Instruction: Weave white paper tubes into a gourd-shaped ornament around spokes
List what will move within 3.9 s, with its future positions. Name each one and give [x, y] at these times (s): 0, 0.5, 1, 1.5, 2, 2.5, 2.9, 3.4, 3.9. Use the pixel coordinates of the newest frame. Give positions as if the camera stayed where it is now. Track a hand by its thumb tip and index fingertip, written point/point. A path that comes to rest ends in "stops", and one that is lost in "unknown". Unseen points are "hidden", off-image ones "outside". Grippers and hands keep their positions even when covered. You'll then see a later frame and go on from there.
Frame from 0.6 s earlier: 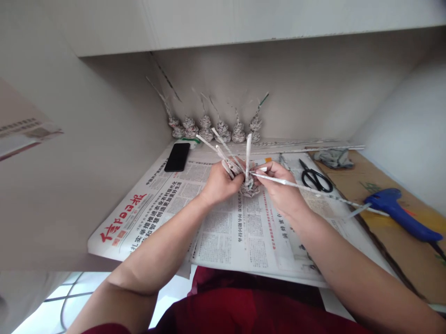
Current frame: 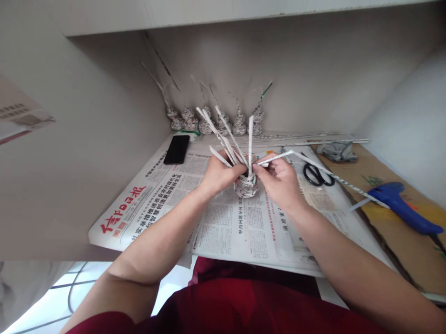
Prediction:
left hand: [245, 167]/[245, 163] [245, 168]/[248, 160] [262, 180]/[257, 161] [262, 177]/[259, 166] [262, 169]/[261, 164] [264, 178]/[263, 166] [258, 172]/[260, 167] stops
right hand: [253, 165]/[256, 166] [248, 167]/[251, 167] [258, 161]/[262, 162] [260, 159]/[265, 163] [262, 157]/[266, 160] [265, 154]/[270, 159] [264, 155]/[268, 159] [263, 155]/[266, 159] [258, 156]/[263, 162]

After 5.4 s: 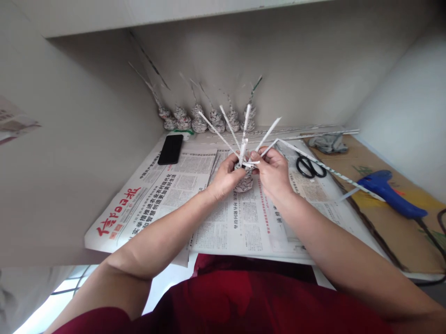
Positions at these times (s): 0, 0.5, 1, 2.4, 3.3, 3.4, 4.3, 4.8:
woven paper gourd with spokes: [243, 179] [252, 184] [244, 172] [242, 175] [244, 176] [243, 176] [245, 150] [244, 147]
left hand: [248, 173]/[252, 161] [253, 178]/[253, 162] [249, 170]/[246, 157] [244, 167]/[243, 161] [243, 167]/[239, 163] [244, 167]/[239, 164] [238, 156]/[239, 157] [235, 156]/[236, 156]
right hand: [251, 150]/[258, 157] [259, 148]/[262, 151] [250, 157]/[253, 152] [241, 165]/[244, 158] [244, 163]/[245, 163] [245, 162]/[245, 163] [255, 167]/[249, 162] [254, 163]/[251, 158]

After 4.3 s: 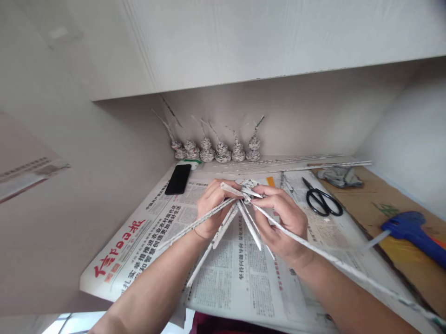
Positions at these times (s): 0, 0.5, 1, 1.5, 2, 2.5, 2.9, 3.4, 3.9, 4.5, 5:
woven paper gourd with spokes: [248, 192] [247, 188] [249, 193] [250, 199] [250, 202] [252, 202] [252, 202] [241, 193] [243, 215] [247, 228] [250, 223]
left hand: [241, 197]/[242, 199] [238, 198]/[240, 198] [242, 200]/[243, 200] [244, 199]/[246, 200] [245, 198]/[244, 200] [248, 199]/[246, 199] [247, 198]/[243, 197] [237, 189]/[231, 189] [237, 204]/[229, 199] [241, 210]/[232, 205] [233, 209]/[228, 204]
right hand: [259, 210]/[253, 206] [258, 206]/[255, 202] [261, 198]/[261, 198] [258, 194]/[260, 199] [256, 197]/[257, 196] [258, 194]/[257, 195] [257, 194]/[257, 196] [249, 211]/[243, 202] [249, 211]/[250, 202] [249, 216]/[243, 207] [242, 228]/[249, 212]

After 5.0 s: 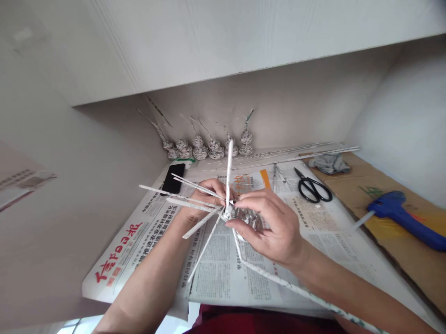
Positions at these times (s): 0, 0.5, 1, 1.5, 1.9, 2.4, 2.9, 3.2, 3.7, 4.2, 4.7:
woven paper gourd with spokes: [240, 216] [223, 192] [232, 207] [233, 215] [230, 216] [239, 219] [237, 211] [241, 209] [234, 213] [235, 224] [234, 227]
blue hot glue gun: [397, 210] [397, 210] [397, 210] [397, 210] [397, 210] [397, 210] [397, 210] [397, 210] [393, 209] [310, 211] [311, 223]
left hand: [224, 204]/[220, 200] [213, 181]/[207, 179] [224, 192]/[218, 190] [233, 204]/[231, 200] [234, 207]/[232, 202] [234, 204]/[232, 202] [235, 204]/[233, 201] [231, 197]/[228, 196] [221, 194]/[216, 191] [223, 203]/[220, 197] [226, 206]/[222, 200]
right hand: [233, 221]/[237, 206] [235, 200]/[234, 197] [249, 239]/[241, 240] [238, 214]/[232, 205] [247, 200]/[252, 189] [238, 220]/[231, 216] [236, 236]/[227, 235] [294, 224]/[285, 219] [407, 224]/[400, 211] [309, 243]/[308, 217] [300, 254]/[297, 244]

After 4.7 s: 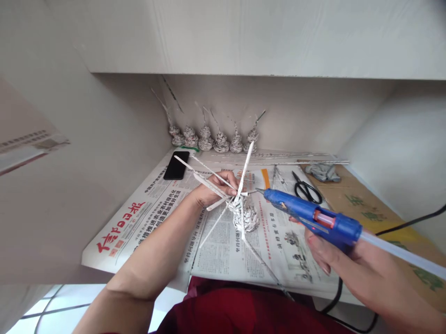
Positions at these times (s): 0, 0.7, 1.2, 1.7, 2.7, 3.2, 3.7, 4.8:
woven paper gourd with spokes: [243, 214] [242, 216] [242, 215] [241, 215] [239, 203] [237, 201] [237, 203] [236, 208]
blue hot glue gun: [314, 216] [299, 214] [291, 215] [286, 218] [370, 219] [373, 217] [358, 202] [364, 201]
left hand: [238, 195]/[233, 189] [239, 197]/[235, 191] [240, 197]/[236, 191] [240, 196]/[235, 190] [234, 184]/[229, 182] [231, 182]/[226, 179] [230, 182]/[227, 180] [235, 189]/[233, 186]
right hand: [305, 237]/[300, 231] [296, 236]/[299, 244] [295, 236]/[290, 231] [289, 231]/[295, 233] [382, 232]/[376, 227] [378, 223]/[379, 215] [339, 196]/[334, 193] [244, 158]/[242, 158]

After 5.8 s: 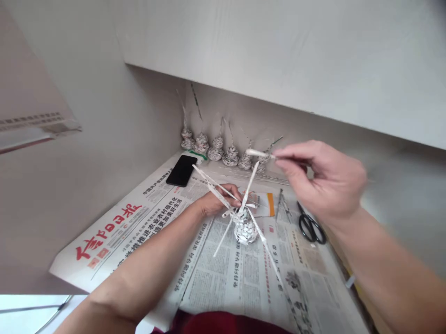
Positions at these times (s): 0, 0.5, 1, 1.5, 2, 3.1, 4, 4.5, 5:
woven paper gourd with spokes: [245, 226] [236, 208] [233, 210] [234, 212] [234, 212] [235, 214] [236, 218] stops
long white paper tube: [300, 161] [357, 198] [344, 199] [342, 200] [339, 206] [339, 211] [344, 214] [347, 217] [353, 216]
left hand: [243, 206]/[237, 200] [231, 190]/[223, 185] [230, 191]/[224, 186] [233, 193]/[227, 189] [237, 195]/[229, 190] [239, 198]/[233, 193] [244, 203]/[237, 196] stops
right hand: [282, 163]/[274, 154] [283, 193]/[271, 191] [274, 195]/[266, 195] [268, 196]/[265, 199] [266, 198]/[261, 198] [259, 200]/[252, 201] [251, 202]/[249, 206] [255, 203]/[253, 207] [261, 207]/[256, 204]

